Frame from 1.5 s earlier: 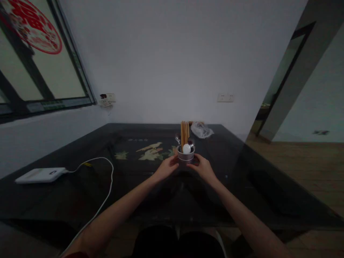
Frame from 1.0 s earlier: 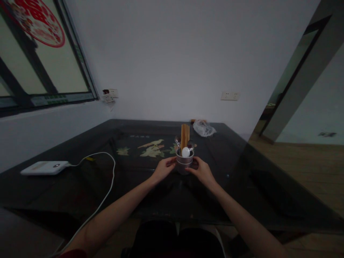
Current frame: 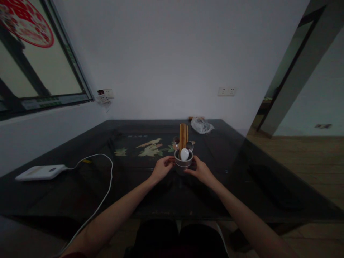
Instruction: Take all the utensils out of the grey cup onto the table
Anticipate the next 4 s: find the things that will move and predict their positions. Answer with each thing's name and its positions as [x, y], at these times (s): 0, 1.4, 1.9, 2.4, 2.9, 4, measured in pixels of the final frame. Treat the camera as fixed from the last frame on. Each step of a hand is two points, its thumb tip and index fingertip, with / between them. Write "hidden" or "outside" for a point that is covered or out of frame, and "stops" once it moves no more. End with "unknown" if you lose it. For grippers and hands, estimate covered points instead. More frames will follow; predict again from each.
pair of wooden chopsticks with a slim metal spoon: [179, 143] [180, 142] [178, 142] [178, 141] [177, 137] [147, 131]
left hand: [174, 164]/[177, 159] [184, 145]/[185, 148] [183, 144]/[184, 148] [181, 143]/[180, 149] [180, 139]/[180, 145] [151, 124]/[149, 132]

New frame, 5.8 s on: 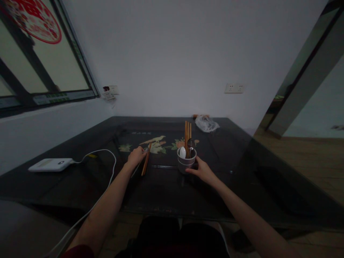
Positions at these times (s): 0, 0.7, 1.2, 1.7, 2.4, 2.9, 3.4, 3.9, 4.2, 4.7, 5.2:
left hand: [147, 152]/[144, 152] [152, 146]/[151, 144] [169, 147]/[171, 147] [182, 164]/[177, 151] [184, 169]/[179, 152] [186, 172]/[181, 154] [187, 171]/[183, 156] stops
right hand: [186, 170]/[188, 157] [186, 171]/[188, 157] [202, 145]/[198, 143] [192, 135]/[190, 136] [191, 142]/[190, 141] [187, 153]/[186, 150] [186, 150]/[185, 148] [187, 146]/[187, 148] [189, 143]/[190, 146] [187, 144]/[187, 146] [189, 141]/[189, 143]

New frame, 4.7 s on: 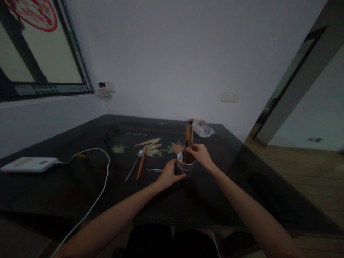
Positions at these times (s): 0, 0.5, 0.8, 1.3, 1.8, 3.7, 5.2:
three wooden chopsticks with a round metal spoon: [189, 143] [192, 141] [200, 125] [154, 130] [151, 156] [149, 161] [149, 161]
right hand: [186, 149]/[186, 150] [188, 146]/[188, 148] [194, 129]/[192, 131] [149, 132]/[149, 135] [148, 152]/[152, 150] [174, 145]/[174, 149] [180, 156]/[181, 154]

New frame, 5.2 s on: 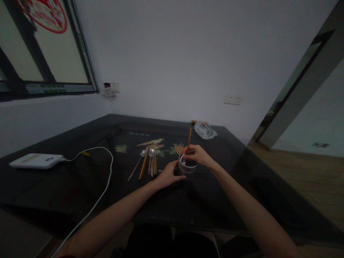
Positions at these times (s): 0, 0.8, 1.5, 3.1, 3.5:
white soup spoon with a wooden chopstick: [185, 156] [187, 155] [190, 142] [159, 159] [159, 159]
left hand: [185, 178]/[183, 161] [185, 178]/[183, 162] [185, 178]/[183, 163] [187, 173]/[188, 166] [187, 174]/[190, 165]
right hand: [183, 157]/[184, 155] [185, 159]/[186, 158] [188, 137]/[188, 139] [159, 155]/[160, 151] [162, 154]/[164, 149]

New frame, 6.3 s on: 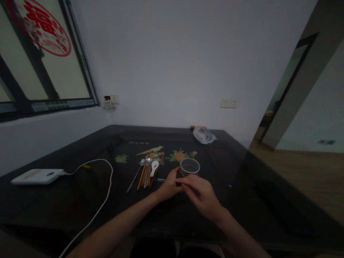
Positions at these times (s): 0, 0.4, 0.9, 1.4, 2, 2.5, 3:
grey cup: [189, 171] [189, 172] [176, 157] [127, 157] [128, 160] [130, 159] [132, 159]
left hand: [186, 186]/[183, 167] [194, 184]/[187, 164] [180, 168]/[172, 154] [132, 163]/[124, 155] [133, 165]/[125, 158] [134, 165]/[127, 158] [136, 163]/[134, 155]
right hand: [184, 186]/[175, 181] [211, 168]/[207, 169] [205, 172]/[202, 173] [200, 178]/[197, 179] [200, 179]/[198, 178] [201, 179]/[198, 178] [199, 181]/[195, 182]

